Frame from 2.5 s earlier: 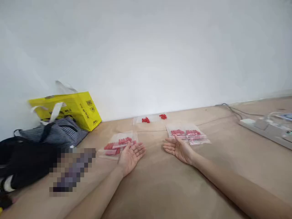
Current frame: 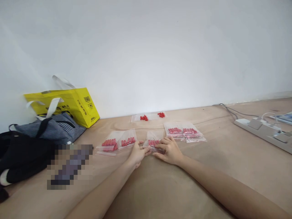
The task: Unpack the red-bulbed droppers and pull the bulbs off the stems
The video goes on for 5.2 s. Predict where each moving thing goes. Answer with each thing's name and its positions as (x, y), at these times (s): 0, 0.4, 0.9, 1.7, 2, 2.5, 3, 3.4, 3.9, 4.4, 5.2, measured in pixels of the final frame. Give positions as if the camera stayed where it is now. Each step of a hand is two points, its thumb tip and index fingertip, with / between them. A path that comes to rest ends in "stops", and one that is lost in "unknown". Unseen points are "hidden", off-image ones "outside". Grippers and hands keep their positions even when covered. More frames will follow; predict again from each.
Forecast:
clear zip bag of droppers: (154, 141) (155, 140) (154, 139) (149, 143) (150, 144) (155, 149) (149, 151) (149, 151) (149, 150) (148, 149) (146, 150)
bunch of red-bulbed droppers: hidden hidden hidden hidden hidden hidden hidden (155, 149) (156, 147) (166, 143) (161, 133)
left hand: (150, 147)/(144, 142) (152, 143)/(144, 140) (153, 145)/(146, 140) (154, 149)/(148, 141) (142, 150)/(147, 139) (152, 157)/(156, 152) (145, 157)/(147, 152) (145, 157)/(147, 152) (142, 158)/(145, 153) (139, 158)/(140, 153) (138, 159)/(143, 152)
right hand: (155, 154)/(155, 149) (154, 148)/(153, 151) (154, 146)/(151, 150) (154, 143)/(151, 146) (159, 146)/(155, 145) (165, 143)/(164, 147) (156, 157)/(155, 150) (155, 158)/(154, 152) (156, 152)/(156, 148) (165, 145)/(166, 142) (165, 136)/(160, 136)

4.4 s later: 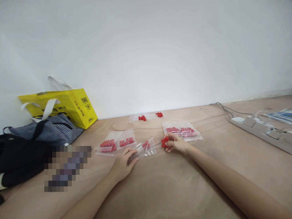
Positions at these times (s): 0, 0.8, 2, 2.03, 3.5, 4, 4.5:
bunch of red-bulbed droppers: (163, 143) (159, 133) (157, 136) stops
pair of red-bulbed droppers: (146, 145) (144, 146) (146, 148) (146, 148) (147, 151) stops
left hand: (137, 158)/(139, 153) (136, 159)/(141, 152) (137, 160)/(143, 155) (137, 160)/(143, 155) (136, 158)/(141, 152) (140, 163)/(142, 150) (140, 163)/(142, 150)
right hand: (163, 145)/(164, 142) (163, 136)/(158, 136) (151, 151)/(148, 147) (151, 151)/(148, 147) (151, 155)/(151, 149) (151, 162)/(149, 151) (151, 156)/(148, 150)

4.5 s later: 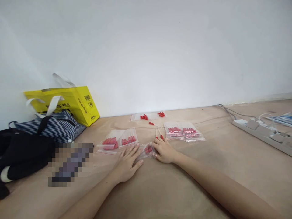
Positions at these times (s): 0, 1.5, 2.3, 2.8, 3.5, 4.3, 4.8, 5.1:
clear zip bag of droppers: (146, 151) (145, 152) (144, 152) (144, 152) (147, 154) (145, 156) (127, 132) (131, 132)
red-bulbed dropper: (152, 124) (152, 124) (147, 132) (144, 136) stops
pair of red-bulbed droppers: (148, 150) (155, 138) stops
left hand: (142, 161)/(144, 149) (136, 151)/(138, 147) (151, 125)/(153, 126) (143, 135)/(144, 137) (143, 150)/(147, 145) (142, 151)/(144, 144) (122, 130)/(120, 129) (120, 144)/(117, 135)
right hand: (153, 155)/(150, 149) (167, 136)/(163, 134) (159, 148)/(155, 140) (158, 145)/(155, 142) (157, 148)/(151, 144) (161, 150)/(157, 151) stops

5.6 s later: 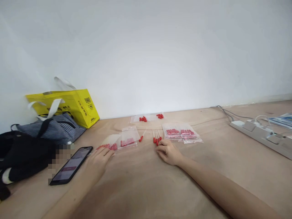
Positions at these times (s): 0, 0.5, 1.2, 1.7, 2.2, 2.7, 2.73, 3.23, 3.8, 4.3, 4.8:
clear zip bag of droppers: (109, 144) (122, 151) (143, 161) (142, 159) (143, 159) (143, 160) (143, 160) (143, 160) (144, 161) stops
right hand: (159, 152)/(156, 153) (159, 152)/(156, 153) (155, 159)/(150, 156) (153, 159)/(153, 160) (153, 159)/(153, 161) (153, 161)/(154, 163) (153, 161)/(154, 164) (155, 160)/(155, 162) (155, 158)/(155, 161) (154, 162)/(157, 164) unknown

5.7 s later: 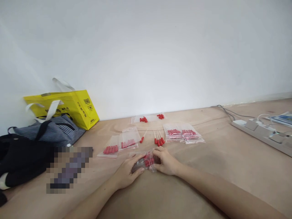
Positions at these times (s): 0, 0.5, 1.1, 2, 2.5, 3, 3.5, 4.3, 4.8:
bunch of red-bulbed droppers: (150, 162) (151, 163) (160, 160) (164, 136) (163, 138) stops
pair of red-bulbed droppers: hidden hidden (147, 157) (146, 155) (146, 156) (146, 157) (145, 156) (149, 163) (161, 150)
right hand: (150, 168)/(151, 161) (154, 168)/(154, 163) (160, 166)/(158, 163) (166, 136)/(163, 136) (168, 140)/(161, 134) (165, 148)/(159, 147) (153, 158)/(149, 156) (153, 168)/(151, 161) (164, 151)/(162, 149)

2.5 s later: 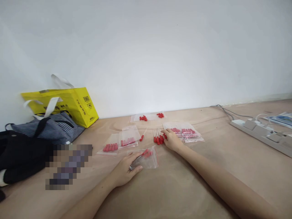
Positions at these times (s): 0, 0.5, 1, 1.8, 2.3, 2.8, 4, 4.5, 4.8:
clear zip bag of droppers: (146, 159) (145, 160) (144, 159) (145, 160) (145, 159) (145, 158) (114, 139) (117, 141) (119, 143)
pair of red-bulbed droppers: (146, 154) (146, 154) (145, 154) (148, 160) (160, 148) (157, 128) (142, 140) stops
right hand: (167, 138)/(160, 133) (164, 146)/(159, 145) (152, 156)/(149, 154) (152, 165)/(151, 159) (163, 149)/(161, 147) (158, 128)/(156, 126) (161, 150)/(157, 149) (160, 150)/(157, 151) (160, 150)/(158, 152)

